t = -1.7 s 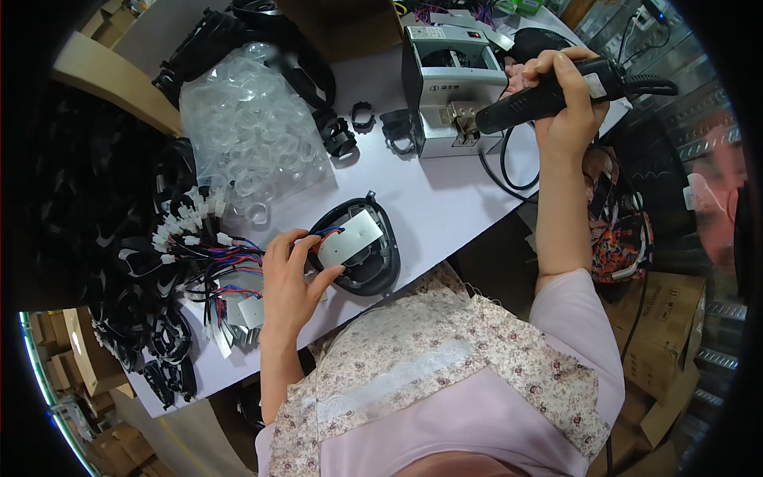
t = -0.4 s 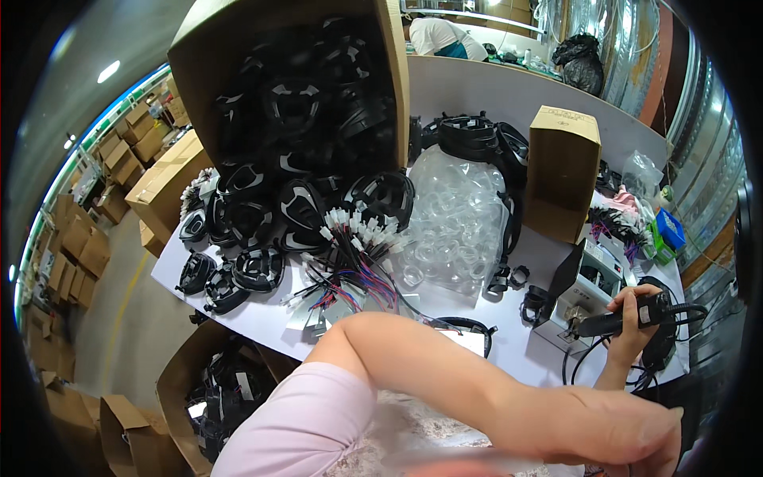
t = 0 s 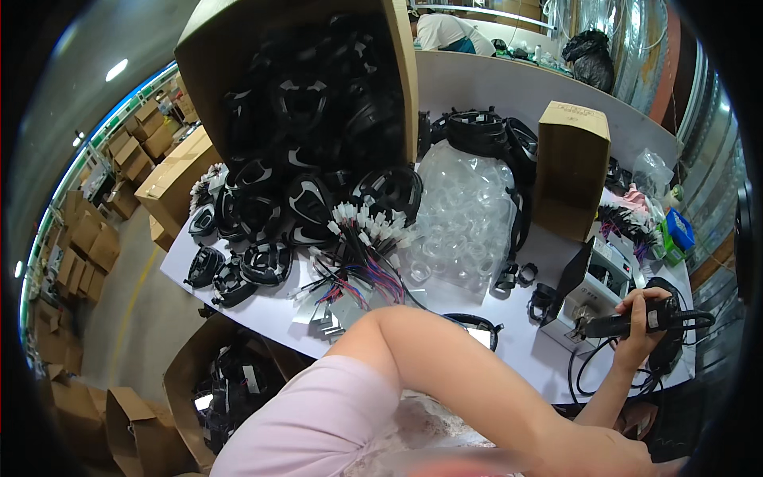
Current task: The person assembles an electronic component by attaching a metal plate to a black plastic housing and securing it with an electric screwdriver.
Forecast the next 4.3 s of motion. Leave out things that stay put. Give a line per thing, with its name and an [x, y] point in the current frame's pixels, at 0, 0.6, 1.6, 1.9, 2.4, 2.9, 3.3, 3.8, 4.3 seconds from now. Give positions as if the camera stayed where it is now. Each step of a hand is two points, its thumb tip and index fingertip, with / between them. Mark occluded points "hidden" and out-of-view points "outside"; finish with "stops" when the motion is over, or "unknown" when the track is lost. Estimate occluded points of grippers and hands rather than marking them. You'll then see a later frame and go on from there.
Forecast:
black electric screwdriver: [627, 321] [631, 326] [629, 317] [632, 318] [631, 315] [632, 309] [633, 311] [629, 309] [629, 305]
right hand: [639, 298]/[645, 294] [643, 302]/[650, 297] [635, 295]/[644, 286] [636, 295]/[643, 290] [641, 286]/[645, 286] [643, 281]/[646, 281] [634, 290]/[642, 284] [627, 287]/[636, 279] [625, 287]/[632, 279]

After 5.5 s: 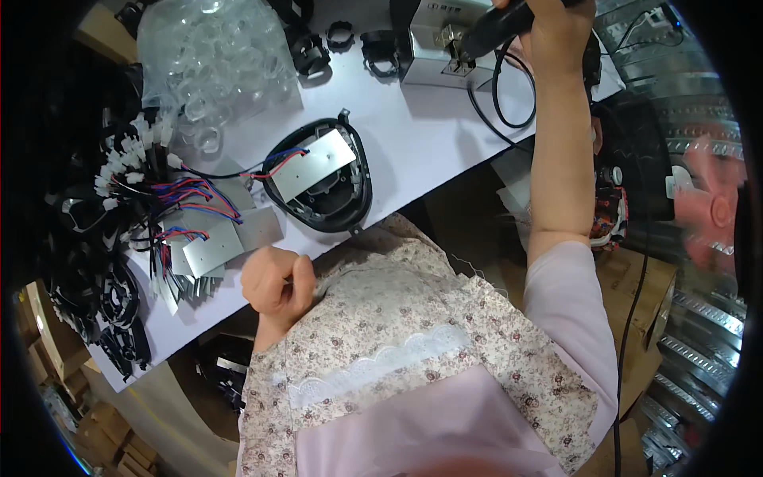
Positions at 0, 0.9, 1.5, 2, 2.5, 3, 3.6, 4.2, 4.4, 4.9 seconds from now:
black electric screwdriver: [519, 17] [377, 63] [292, 103] [256, 110] [503, 84] [524, 100] [476, 93] [365, 156] [365, 143] [364, 151]
black housing with attached metal plate: [320, 174] [317, 181] [318, 179] [323, 177] [330, 180] [117, 177] [65, 283] [191, 167] [244, 138] [259, 140]
left hand: [302, 251]/[296, 265] [303, 202]/[269, 166] [296, 188]/[271, 159] [298, 192]/[277, 158] [343, 221]/[338, 210] [116, 276]/[102, 214] [102, 329]/[78, 303] [206, 253]/[192, 255] [246, 224]/[245, 221] [256, 224]/[255, 217]
right hand: outside outside [252, 19]/[230, 10] [220, 50]/[214, 42] [514, 53]/[523, 38] [537, 74]/[549, 60] [484, 58]/[497, 32] [332, 130]/[328, 64] [322, 132]/[321, 63] [323, 158]/[316, 102]

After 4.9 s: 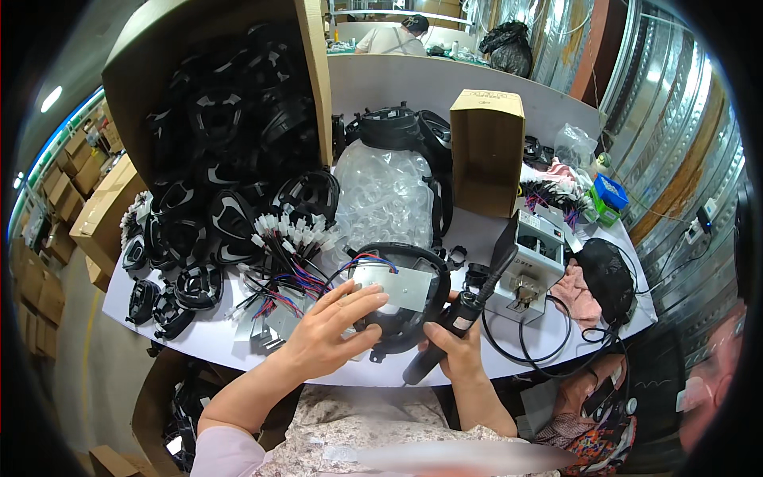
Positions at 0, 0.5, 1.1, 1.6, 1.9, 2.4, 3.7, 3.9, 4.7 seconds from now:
black electric screwdriver: [446, 333] [451, 347] [440, 346] [459, 352] [451, 358] [457, 348] [450, 343] stops
black housing with attached metal plate: [397, 296] [410, 297] [392, 305] [413, 310] [413, 311] [394, 311] [383, 322] [383, 322] hidden
left hand: [370, 335]/[380, 330] [369, 340]/[372, 338] [365, 349]/[357, 339] [381, 352]/[376, 340] [378, 347]/[373, 338] [358, 333]/[355, 330] [360, 349]/[356, 347] [359, 349]/[354, 346] [140, 359]/[138, 360]
right hand: [425, 325]/[434, 294] [441, 335]/[443, 304] [427, 343]/[434, 320] [438, 348]/[445, 327] [438, 346]/[437, 325] [452, 327]/[452, 315] [469, 315]/[463, 309] [470, 314]/[462, 308] [479, 302]/[469, 303]

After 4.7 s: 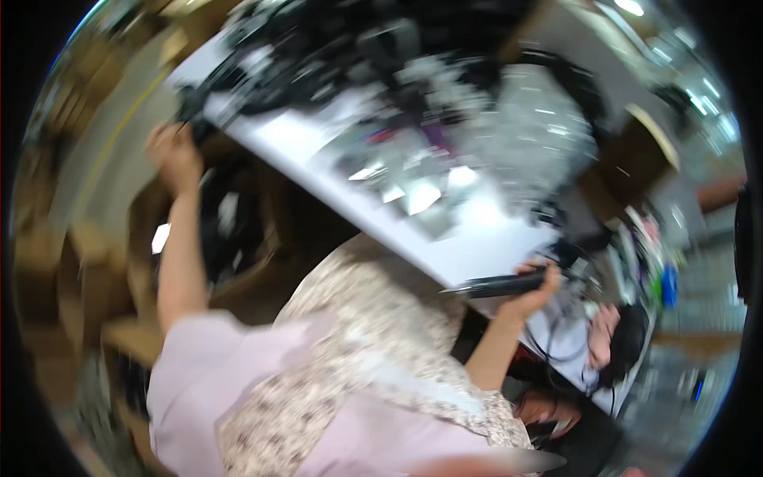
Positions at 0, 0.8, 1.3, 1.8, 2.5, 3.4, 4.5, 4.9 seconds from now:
black electric screwdriver: [510, 284] [507, 285] [510, 280] [525, 281] [521, 331] [563, 312] [544, 271] [553, 290]
black plastic housing: [392, 42] [392, 42] [385, 38] outside [512, 258] [499, 243] stops
black plastic ring bracket: [542, 209] [542, 209] [542, 209] [542, 209] [542, 209] [545, 203] [550, 218] [558, 236]
clear plastic lens: hidden hidden hidden hidden hidden hidden [510, 130] [506, 214]
left hand: [186, 132]/[182, 133] [211, 136]/[206, 130] [376, 47]/[384, 13] outside [486, 203]/[526, 209] [543, 210]/[548, 200] [519, 136]/[520, 128] [505, 205]/[509, 198]
right hand: [554, 266]/[545, 260] [550, 270]/[540, 262] [538, 266]/[529, 260] [543, 269]/[540, 254] [529, 320]/[526, 288] [563, 298]/[578, 277] [537, 249]/[548, 231] [550, 275]/[555, 251]

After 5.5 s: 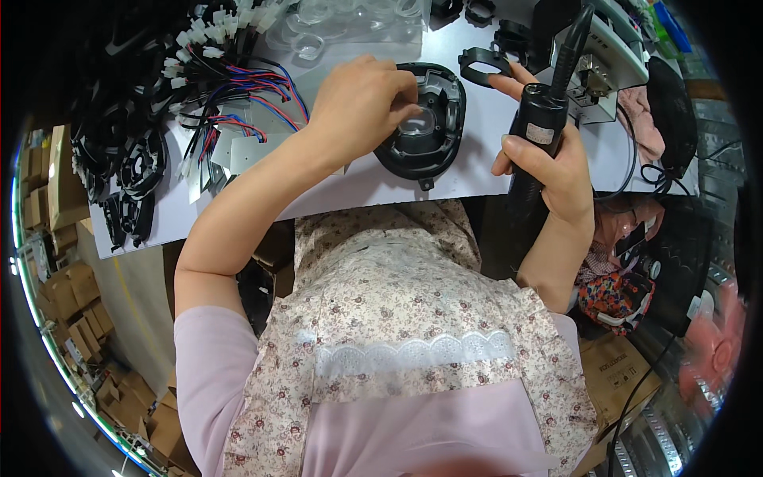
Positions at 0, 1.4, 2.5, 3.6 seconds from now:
black electric screwdriver: [532, 155] [489, 186] [485, 189] [492, 189]
black plastic ring bracket: [484, 67] [413, 121] stops
left hand: [414, 109]/[403, 99] [408, 134]/[415, 99] [356, 130]/[342, 97] [409, 145]/[400, 101]
right hand: [513, 143]/[498, 88] [461, 185]/[448, 129] [463, 187]/[447, 131] [469, 193]/[448, 136]

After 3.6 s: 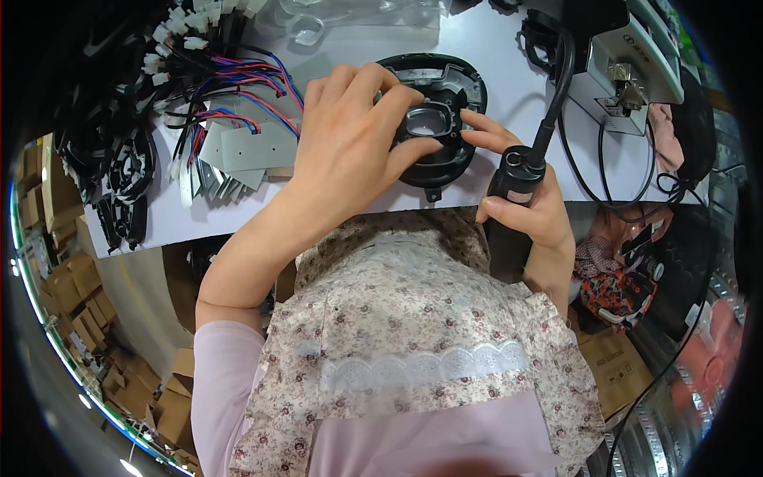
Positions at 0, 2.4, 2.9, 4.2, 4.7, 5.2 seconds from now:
black electric screwdriver: [514, 203] [521, 192] [515, 191] [730, 181] [717, 151] [718, 177]
left hand: [425, 147]/[417, 97] [407, 133]/[422, 91] [402, 133]/[417, 93] stops

